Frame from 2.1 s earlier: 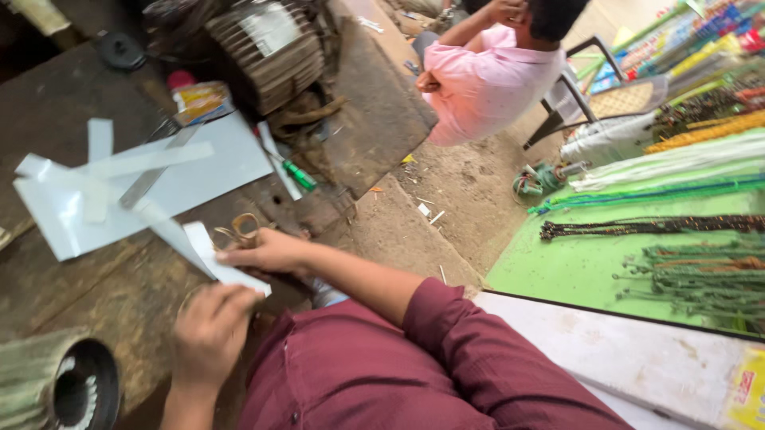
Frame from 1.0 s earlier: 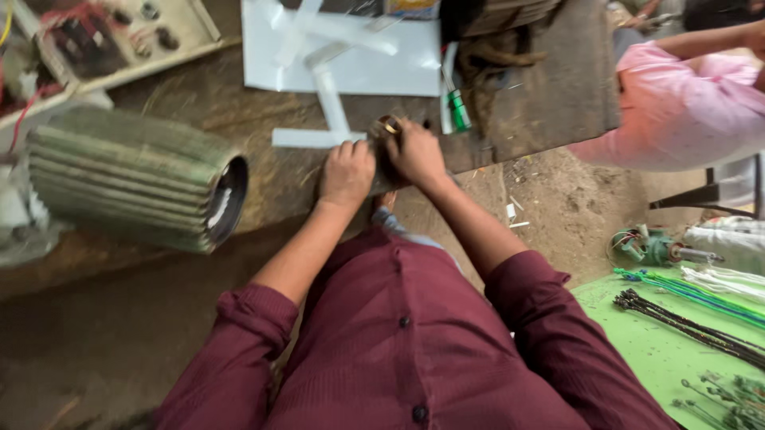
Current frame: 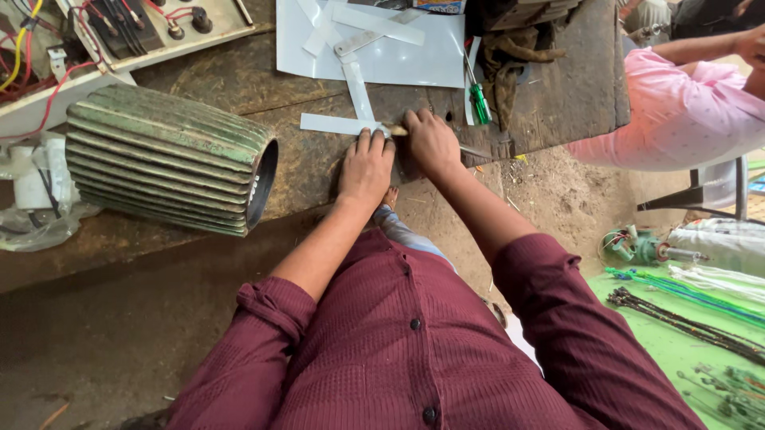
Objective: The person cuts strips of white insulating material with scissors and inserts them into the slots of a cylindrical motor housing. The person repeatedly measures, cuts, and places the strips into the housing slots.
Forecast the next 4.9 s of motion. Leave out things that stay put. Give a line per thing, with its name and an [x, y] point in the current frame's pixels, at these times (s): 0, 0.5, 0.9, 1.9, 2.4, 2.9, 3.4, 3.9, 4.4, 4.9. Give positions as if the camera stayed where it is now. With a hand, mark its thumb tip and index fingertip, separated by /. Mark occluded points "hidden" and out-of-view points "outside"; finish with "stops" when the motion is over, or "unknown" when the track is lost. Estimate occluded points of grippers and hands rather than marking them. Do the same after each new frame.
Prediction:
gold-handled scissors: [412, 133] [435, 110] stops
green finned motor housing: [171, 159] [171, 159] [171, 159] [185, 163] [206, 151] [203, 149] [206, 151] [203, 150] [203, 154] [239, 141]
white insulation strip: [341, 124] [349, 145] [357, 166] [386, 180] [290, 147] [287, 142] [280, 151] [288, 149] hidden hidden
left hand: [392, 150]/[394, 129] [381, 114]/[389, 102] [346, 165]/[344, 157] [109, 125]/[130, 156] [130, 121]/[75, 102] [130, 120]/[77, 106] [131, 121]/[78, 114] [132, 122]/[76, 106] [131, 115]/[76, 107] [79, 211]/[69, 203]
right hand: [402, 125]/[404, 116] [409, 148]/[419, 113] [363, 191]/[364, 163] [388, 191]/[382, 168] [289, 153]/[286, 141] [269, 148]/[273, 135] [284, 158]/[279, 144] [305, 162]/[302, 151] [287, 157]/[285, 149] [333, 168]/[325, 150]

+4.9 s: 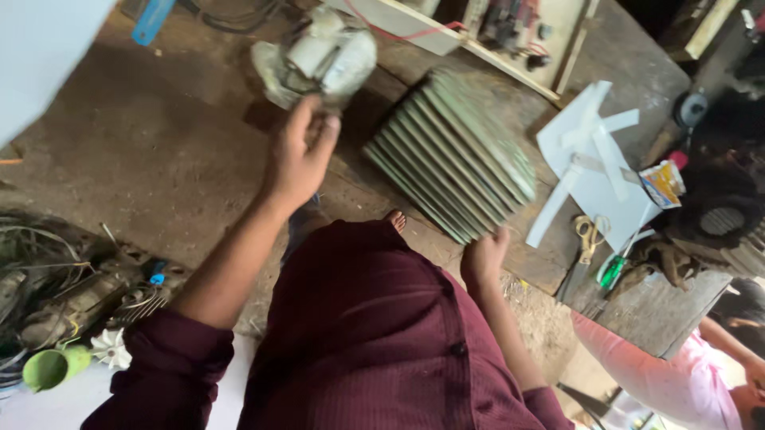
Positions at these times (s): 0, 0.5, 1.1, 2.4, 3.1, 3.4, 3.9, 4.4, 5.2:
green finned motor housing: [452, 155] [442, 143] [455, 158] [438, 150] stops
white insulation strip: [610, 161] [610, 161] [610, 161] [608, 192] [526, 291] [522, 273] [497, 262] [475, 281] [479, 263]
left hand: [337, 120]/[329, 103] [358, 119]/[361, 104] [388, 127]/[407, 115] [481, 255]/[493, 216] [548, 302]/[557, 294] [525, 273]/[535, 268] [493, 260]/[508, 256] [485, 260]/[493, 251] [484, 268]/[489, 248]
right hand: [479, 226]/[485, 208] [498, 221]/[491, 203] [476, 244]/[468, 225] [622, 232]/[631, 218] [565, 339]/[576, 329] [563, 328]/[576, 319] [530, 319]/[547, 315] [524, 309]/[534, 305] [506, 307]/[521, 290]

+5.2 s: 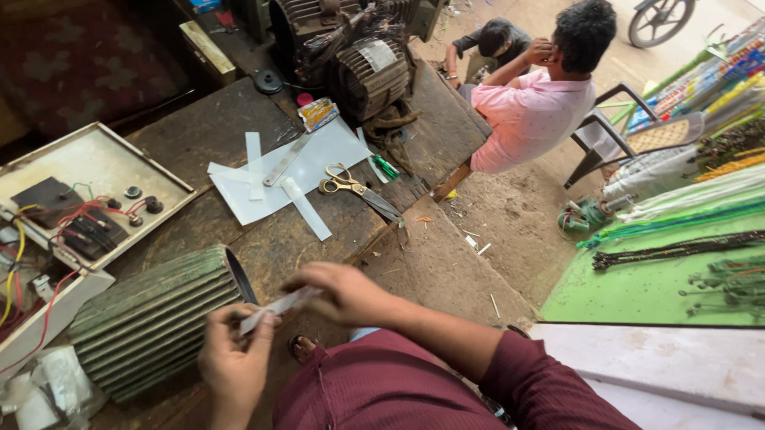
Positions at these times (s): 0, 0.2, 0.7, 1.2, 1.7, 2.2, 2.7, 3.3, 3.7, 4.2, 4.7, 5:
gold-handled scissors: [356, 188] [356, 188] [356, 188] [356, 188] [356, 188] [356, 188] [359, 188] [345, 193] [353, 205] [366, 203] [367, 190] [367, 193]
white insulation strip: [279, 307] [292, 302] [311, 271] [340, 238] [373, 225] [364, 230] [287, 223] [295, 221] [295, 221] [297, 232] [355, 216] [338, 224]
left hand: [266, 314]/[247, 306] [272, 327]/[260, 308] [313, 268]/[306, 262] [337, 236]/[333, 230] [358, 220]/[355, 216] [361, 223]/[353, 221] [336, 206]/[334, 210] [341, 225]/[330, 206] [341, 225]/[333, 210] [340, 206]/[344, 205] [335, 202]/[326, 201] [332, 191]/[328, 186]
right hand: [305, 306]/[291, 290] [324, 266]/[320, 251] [332, 271]/[327, 260] [360, 237]/[354, 227] [371, 211]/[368, 206] [368, 225]/[367, 223] [345, 181]/[346, 164] [329, 198]/[331, 190] [332, 205]/[334, 201] [336, 201]/[342, 216] [343, 201]/[342, 200] [345, 198]/[346, 194]

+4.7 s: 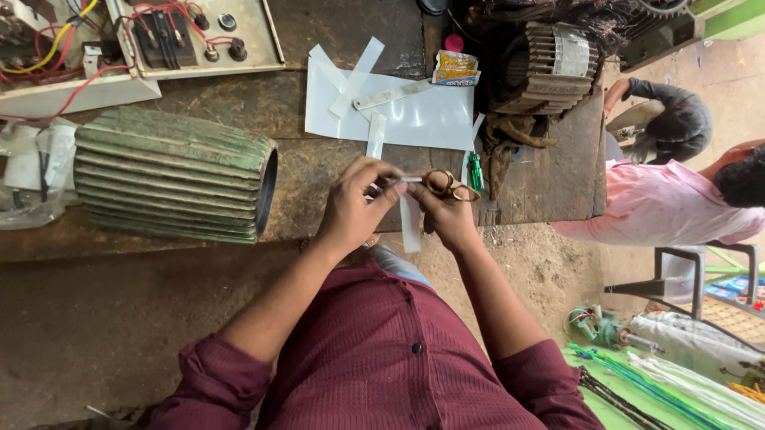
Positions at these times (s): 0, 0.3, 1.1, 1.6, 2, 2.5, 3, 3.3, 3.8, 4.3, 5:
gold-handled scissors: [440, 191] [438, 193] [411, 176] [410, 178] [427, 165] stops
green finned motor housing: [174, 176] [174, 176] [174, 176] [174, 176] [174, 176] [174, 176] [185, 165] stops
white insulation strip: [410, 213] [388, 209] [348, 161] [348, 159] [331, 179] [341, 189] [285, 174] [279, 173] [276, 172] [274, 172] hidden
left hand: [402, 188]/[394, 179] [408, 173]/[407, 164] [384, 199]/[391, 176] [387, 196]/[392, 179] [398, 172]/[405, 161] [316, 184]/[312, 176] [227, 175]/[183, 141] stops
right hand: [411, 186]/[410, 184] [414, 183]/[418, 179] [401, 171]/[404, 165] [406, 169]/[406, 160] [419, 164]/[435, 140] [338, 198]/[335, 175] [277, 177]/[273, 167] [273, 175]/[274, 167] [278, 180]/[276, 170] [285, 183]/[288, 175] [277, 183]/[280, 174]

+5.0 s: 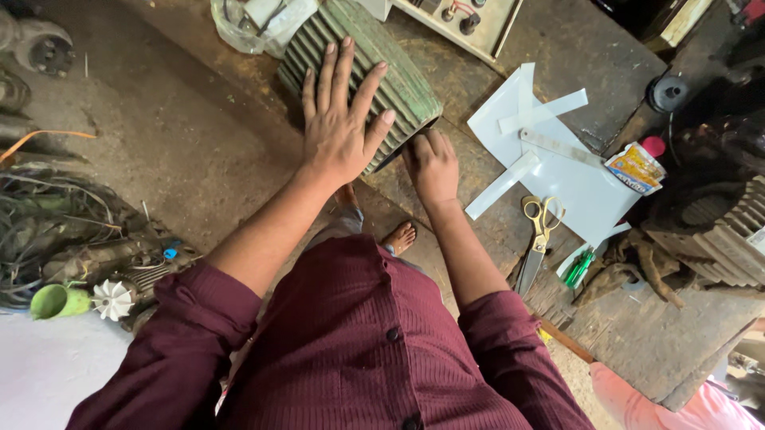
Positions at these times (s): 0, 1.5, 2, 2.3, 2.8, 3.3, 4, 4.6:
green finned motor housing: [361, 86] [412, 135] [409, 146] [379, 135] [351, 98] [340, 89] stops
white insulation strip: [526, 93] [526, 93] [526, 93] [526, 93] [526, 93] [511, 96] [428, 185] [431, 211]
left hand: [390, 112]/[379, 61] [335, 80]/[342, 59] [330, 57]/[345, 61] [332, 43]/[347, 54] [314, 5]/[341, 24] [219, 100]/[226, 101] [434, 159]/[439, 147] [438, 201]/[447, 194]
right hand: [408, 150]/[416, 144] [405, 176]/[423, 160] [401, 180]/[421, 172] [394, 166]/[394, 164] [474, 137]/[491, 132] [510, 110]/[529, 96] [436, 223]/[455, 213] [451, 230]/[462, 226]

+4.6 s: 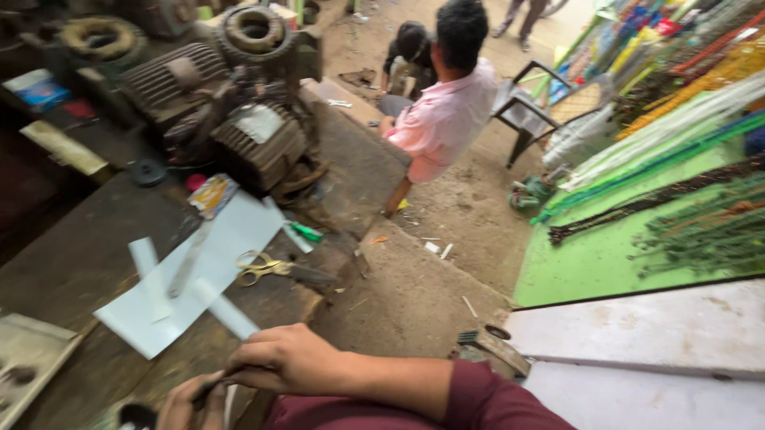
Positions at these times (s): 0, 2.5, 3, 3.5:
right hand: [235, 385]/[233, 372] [307, 300]/[301, 295] [314, 311]/[305, 309] [305, 322]/[300, 314]

